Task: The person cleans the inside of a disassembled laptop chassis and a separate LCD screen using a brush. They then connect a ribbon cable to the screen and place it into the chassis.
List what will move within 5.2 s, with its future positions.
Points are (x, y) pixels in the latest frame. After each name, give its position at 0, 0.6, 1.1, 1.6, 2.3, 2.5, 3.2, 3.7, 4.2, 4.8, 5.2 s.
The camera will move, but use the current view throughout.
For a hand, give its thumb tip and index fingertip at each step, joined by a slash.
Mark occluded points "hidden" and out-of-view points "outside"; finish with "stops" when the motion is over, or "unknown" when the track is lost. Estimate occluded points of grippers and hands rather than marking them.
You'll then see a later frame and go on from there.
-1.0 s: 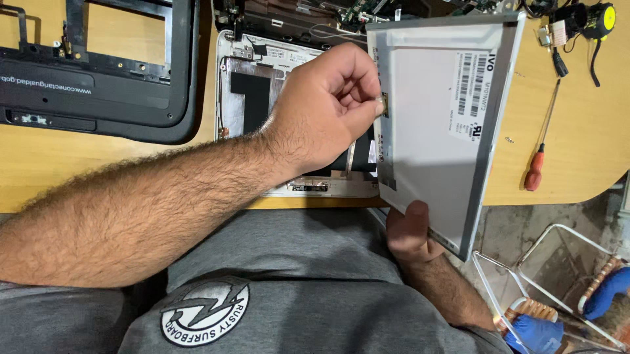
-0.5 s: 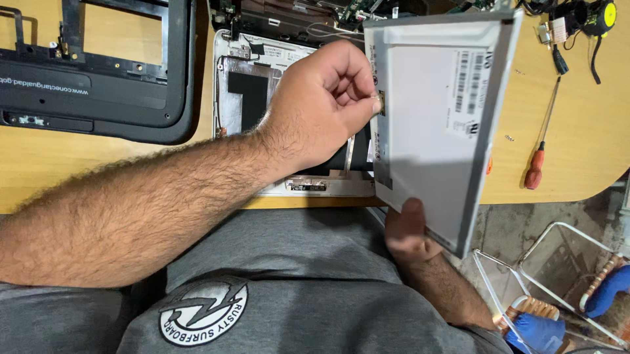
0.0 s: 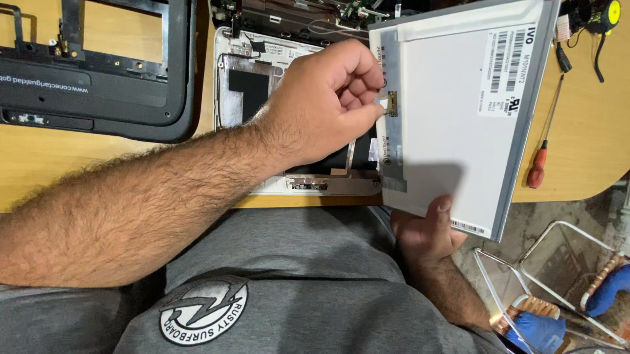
laptop LCD screen panel: (457, 120) (460, 123) (461, 125) (456, 124) (439, 126) (436, 123) (442, 121) (407, 148) (329, 159) (319, 152) (316, 142)
left hand: (377, 112)/(375, 98) (388, 120)/(371, 100) (389, 120)/(368, 77) (387, 127)/(378, 96) (395, 125)/(378, 87) (394, 120)/(368, 88) (390, 123)/(384, 77) (292, 61)/(315, 57) (237, 136)/(244, 79) (237, 144)/(242, 76) (231, 136)/(229, 68)
right hand: (438, 208)/(443, 188) (445, 210)/(443, 182) (445, 214)/(440, 184) (443, 214)/(435, 175) (434, 213)/(450, 180) (429, 210)/(448, 181) (444, 210)/(434, 175) (449, 216)/(461, 184) (386, 176)/(378, 173) (398, 156)/(395, 148) (411, 166)/(397, 140)

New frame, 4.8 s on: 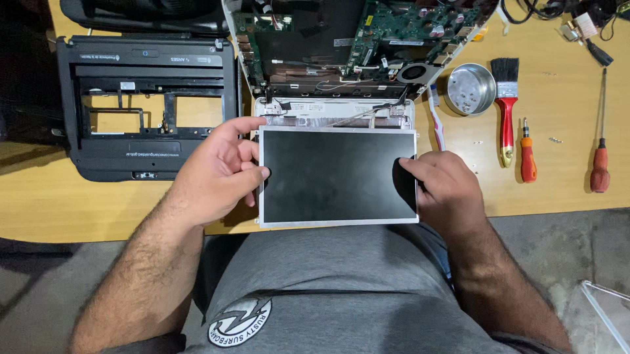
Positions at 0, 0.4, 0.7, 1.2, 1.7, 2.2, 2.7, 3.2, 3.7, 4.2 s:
laptop LCD screen panel: (338, 177) (333, 169) (332, 158) (331, 160) (331, 159) (332, 159) (335, 157) (337, 158) stops
left hand: (267, 176)/(268, 128) (263, 171)/(260, 124) (263, 162)/(255, 109) (276, 171)/(257, 110) (278, 176)/(274, 144) (280, 187)/(272, 152) (270, 214)/(270, 189) (262, 214)/(260, 207) (274, 213)/(273, 198) (274, 220)/(277, 197)
right hand: (410, 172)/(404, 165) (419, 180)/(403, 158) (403, 185)/(401, 156) (389, 196)/(398, 167) (393, 205)/(399, 179) (394, 204)/(396, 188) (405, 206)/(395, 197) (406, 199)/(400, 197) (380, 209)/(391, 193) (381, 212)/(395, 203)

